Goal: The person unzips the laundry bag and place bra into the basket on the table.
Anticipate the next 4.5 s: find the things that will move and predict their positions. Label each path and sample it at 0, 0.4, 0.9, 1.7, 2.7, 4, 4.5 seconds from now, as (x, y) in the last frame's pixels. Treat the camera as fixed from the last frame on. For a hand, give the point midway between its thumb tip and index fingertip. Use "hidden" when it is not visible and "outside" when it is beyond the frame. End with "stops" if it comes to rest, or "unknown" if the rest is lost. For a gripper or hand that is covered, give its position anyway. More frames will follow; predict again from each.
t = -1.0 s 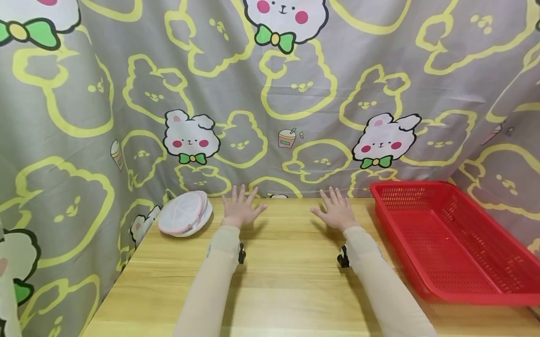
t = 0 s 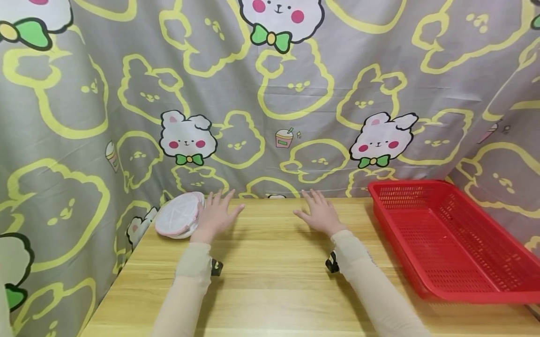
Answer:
round white mesh laundry bag with pink zipper: (181, 214) (181, 214) (181, 214) (181, 214) hidden (188, 216) (194, 217)
left hand: (238, 198) (221, 202) (189, 204) (160, 208) unknown
right hand: (300, 201) (287, 201) (270, 203) (244, 210) (218, 219) (207, 222) (213, 222)

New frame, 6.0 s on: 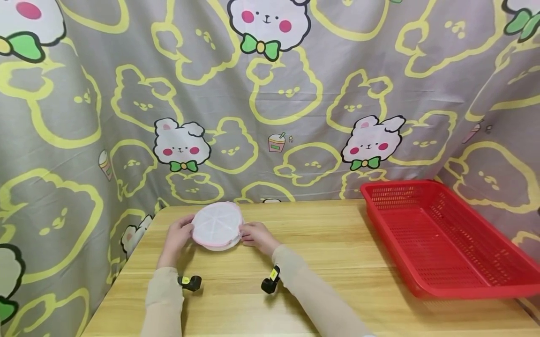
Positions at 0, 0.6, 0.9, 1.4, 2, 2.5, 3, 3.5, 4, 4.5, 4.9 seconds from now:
round white mesh laundry bag with pink zipper: (217, 226) (236, 226) (246, 227) (265, 229) (284, 232) stops
left hand: (191, 221) (210, 222) (221, 223) (240, 224) (259, 229) (259, 230) (254, 229) (258, 238) (265, 244) (264, 239) (262, 236)
right hand: (239, 230) (256, 229) (269, 229) (290, 231) (311, 234) (316, 234) (314, 237) (311, 244) stops

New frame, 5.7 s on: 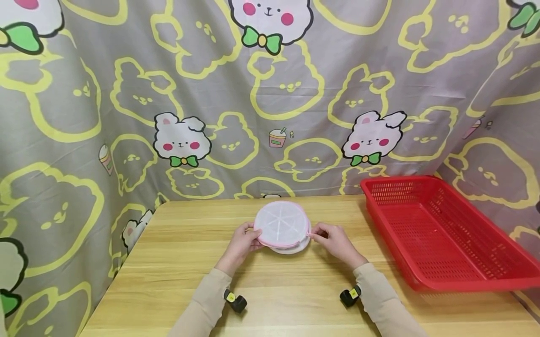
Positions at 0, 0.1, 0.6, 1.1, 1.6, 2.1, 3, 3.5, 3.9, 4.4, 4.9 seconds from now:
right hand: (311, 238) (311, 238) (312, 236) (316, 233) (315, 232) (315, 229) (315, 224) (314, 222) (313, 219) stops

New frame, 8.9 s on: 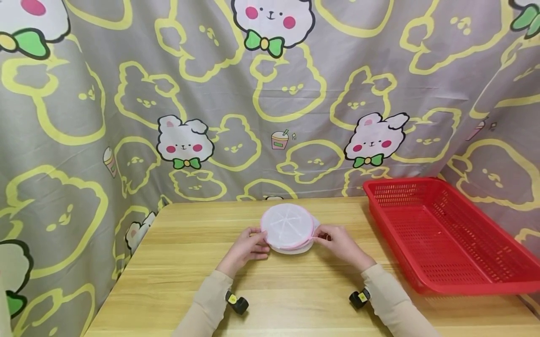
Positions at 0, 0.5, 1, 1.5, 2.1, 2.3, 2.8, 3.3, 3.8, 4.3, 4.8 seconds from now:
right hand: (314, 242) (309, 245) (309, 245) (310, 244) (312, 243) (312, 243) (317, 238) (317, 237) (319, 235) (321, 231) (321, 230)

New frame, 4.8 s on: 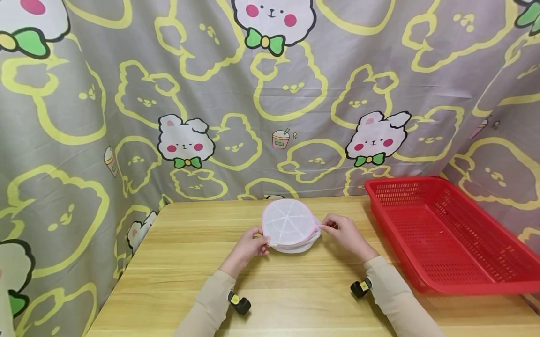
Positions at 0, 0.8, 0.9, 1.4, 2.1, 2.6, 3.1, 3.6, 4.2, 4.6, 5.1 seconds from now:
right hand: (322, 229) (323, 226) (323, 225) (323, 222) (323, 221) (324, 221) (325, 225) (323, 232) (319, 237) (314, 240) (311, 243)

